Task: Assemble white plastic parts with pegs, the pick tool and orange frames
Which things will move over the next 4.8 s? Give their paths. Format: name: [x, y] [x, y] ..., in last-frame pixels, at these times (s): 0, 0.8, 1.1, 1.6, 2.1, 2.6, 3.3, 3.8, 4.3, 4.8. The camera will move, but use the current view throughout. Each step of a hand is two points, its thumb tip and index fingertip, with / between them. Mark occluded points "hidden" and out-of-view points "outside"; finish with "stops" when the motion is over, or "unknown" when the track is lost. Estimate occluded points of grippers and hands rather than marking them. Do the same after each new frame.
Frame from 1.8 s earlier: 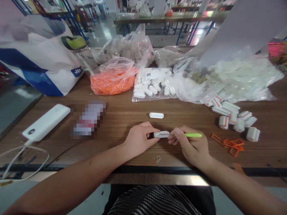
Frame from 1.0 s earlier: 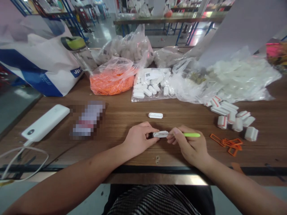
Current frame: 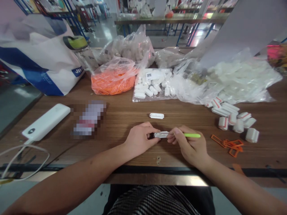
green-handled pick tool: [186, 135] [185, 138] [184, 136] [189, 136] [185, 132] [185, 135] [187, 133] [190, 131] [186, 133] [189, 131]
right hand: [174, 131]/[169, 137] [173, 133]/[169, 141] [174, 132]/[169, 139] [177, 131]/[171, 137] [174, 128]/[170, 136] [174, 132]/[170, 138] [176, 129]/[171, 136] [177, 128]/[172, 136] [175, 128]/[171, 137] [178, 127]/[173, 135]

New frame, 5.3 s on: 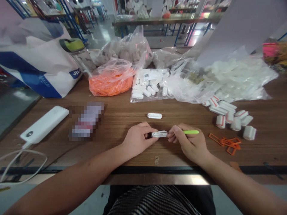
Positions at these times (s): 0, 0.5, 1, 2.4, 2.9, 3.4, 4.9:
green-handled pick tool: [185, 132] [185, 130] [183, 129] [183, 140] [188, 129] [187, 128] [185, 130]
right hand: [173, 128]/[170, 137] [174, 125]/[170, 135] [173, 124]/[170, 134] [173, 135]/[170, 143] [175, 123]/[172, 134] [175, 123]/[172, 134] [175, 125]/[170, 135]

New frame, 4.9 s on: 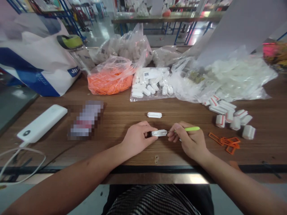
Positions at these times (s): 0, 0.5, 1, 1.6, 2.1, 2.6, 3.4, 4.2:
right hand: [175, 124]/[171, 135] [177, 122]/[173, 132] [172, 127]/[169, 136] [176, 122]/[172, 132] [177, 122]/[173, 133] [171, 126]/[169, 136] [178, 120]/[174, 130] [172, 125]/[170, 135]

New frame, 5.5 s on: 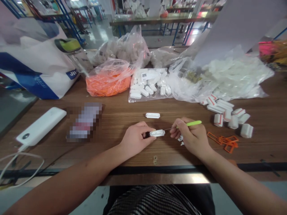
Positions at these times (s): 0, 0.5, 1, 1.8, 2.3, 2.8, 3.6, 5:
right hand: [176, 119]/[173, 130] [174, 120]/[171, 130] [174, 123]/[171, 133] [171, 122]/[170, 133] [178, 120]/[173, 131] [174, 121]/[172, 132] [174, 121]/[172, 132] [176, 119]/[173, 131]

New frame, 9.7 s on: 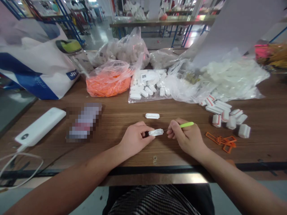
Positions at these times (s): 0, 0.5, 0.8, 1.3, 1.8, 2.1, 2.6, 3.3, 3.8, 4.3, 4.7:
white plastic part with peg holes: [156, 133] [156, 132] [156, 132] [156, 132] [155, 132] [156, 133] [154, 130] [154, 129] [150, 123] stops
green-handled pick tool: [181, 126] [186, 124] [184, 124] hidden [193, 123] [204, 121] [204, 121] [204, 121] [204, 121] [193, 119] [196, 126]
assembled white block with orange stripe: [244, 131] [244, 131] [244, 131] [244, 131] [244, 131] [242, 131] hidden hidden [256, 136] stops
left hand: [153, 136]/[156, 132] [153, 136]/[156, 132] [153, 136]/[156, 132] [153, 136]/[156, 132] [157, 139]/[156, 125] [155, 135]/[158, 131] [154, 132]/[156, 128] [154, 132]/[157, 127] [152, 127]/[153, 121] [152, 127]/[152, 117] [152, 127]/[153, 117]
right hand: [171, 122]/[170, 133] [175, 119]/[172, 131] [174, 119]/[171, 131] [179, 117]/[175, 128] [195, 121]/[181, 116] [224, 127]/[218, 127] [239, 139]/[233, 139] [222, 132]/[222, 137] [172, 115]/[174, 119] [185, 109]/[183, 112] [180, 113]/[178, 116]

